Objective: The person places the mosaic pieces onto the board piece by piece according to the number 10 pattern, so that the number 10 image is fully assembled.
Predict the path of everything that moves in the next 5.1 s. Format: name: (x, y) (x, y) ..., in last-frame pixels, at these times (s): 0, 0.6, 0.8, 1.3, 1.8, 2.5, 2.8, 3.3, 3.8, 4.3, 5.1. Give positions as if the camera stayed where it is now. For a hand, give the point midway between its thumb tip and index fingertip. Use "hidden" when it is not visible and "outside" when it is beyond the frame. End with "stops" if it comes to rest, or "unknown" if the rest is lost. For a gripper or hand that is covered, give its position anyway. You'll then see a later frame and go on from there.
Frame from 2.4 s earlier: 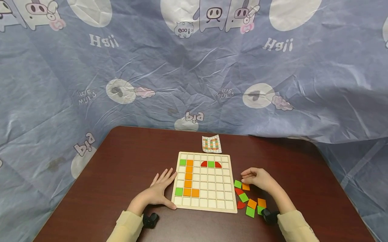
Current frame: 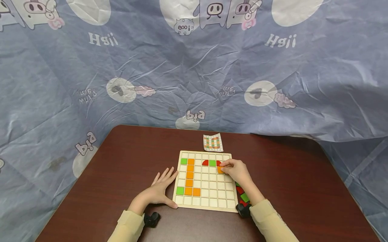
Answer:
green square tile: (239, 183) (239, 183) (239, 183) (239, 183) (239, 183) (239, 182) (239, 183) (240, 183) (233, 176) (223, 176) (220, 178)
right hand: (225, 168) (225, 170) (225, 171) (233, 166) (243, 172) (243, 181) (243, 183) (243, 185) (237, 177) (228, 174) (225, 177)

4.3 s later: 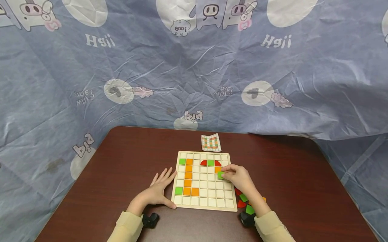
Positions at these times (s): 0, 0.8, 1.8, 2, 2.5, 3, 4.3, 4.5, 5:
orange square tile: (262, 201) (262, 201) (262, 201) (262, 201) (262, 201) (263, 201) (234, 185) (228, 184) (220, 183)
right hand: (226, 173) (223, 176) (243, 176) (247, 181) (260, 195) (263, 201) (238, 185) (233, 184) (226, 184)

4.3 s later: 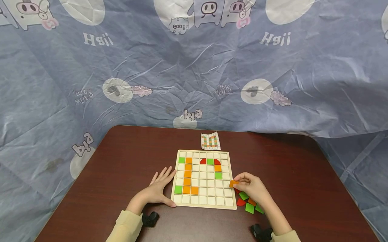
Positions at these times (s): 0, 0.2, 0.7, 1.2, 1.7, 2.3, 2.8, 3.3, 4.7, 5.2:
orange square tile: (233, 184) (228, 183) (220, 182) stops
red quarter-circle tile: (238, 189) (238, 189) (238, 189) (238, 189) (238, 189) (238, 189) (238, 189) (238, 189) (235, 185) (221, 191)
right hand: (238, 183) (233, 183) (225, 183) (224, 184) (228, 179) (246, 181) (247, 188) (242, 189) (237, 188) (227, 190)

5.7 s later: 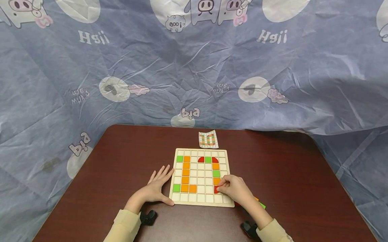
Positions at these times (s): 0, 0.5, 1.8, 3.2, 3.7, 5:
green square tile: hidden hidden (244, 197) (244, 191) (224, 184) (209, 189)
right hand: (222, 189) (220, 189) (245, 196) (248, 193) (228, 184) (213, 188)

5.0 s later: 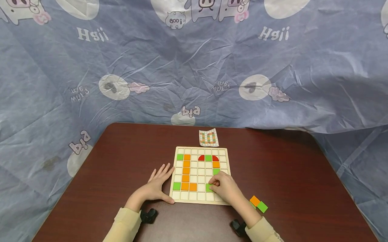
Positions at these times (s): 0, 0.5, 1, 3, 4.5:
red quarter-circle tile: (239, 201) (239, 201) (239, 201) (220, 183) (202, 186)
right hand: (214, 187) (228, 179) (241, 188) (222, 185) (204, 185)

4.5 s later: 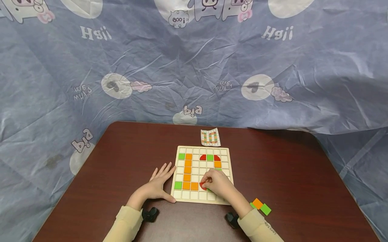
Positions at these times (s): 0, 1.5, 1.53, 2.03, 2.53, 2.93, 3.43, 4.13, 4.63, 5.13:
orange square tile: (257, 204) (257, 204) (257, 204) (257, 201) (258, 202) (259, 201) (258, 197) (233, 179) (212, 176) (204, 176)
right hand: (206, 185) (248, 182) (249, 183) (257, 201) (259, 206) (260, 206) (260, 199) (239, 179) (218, 174) (209, 174)

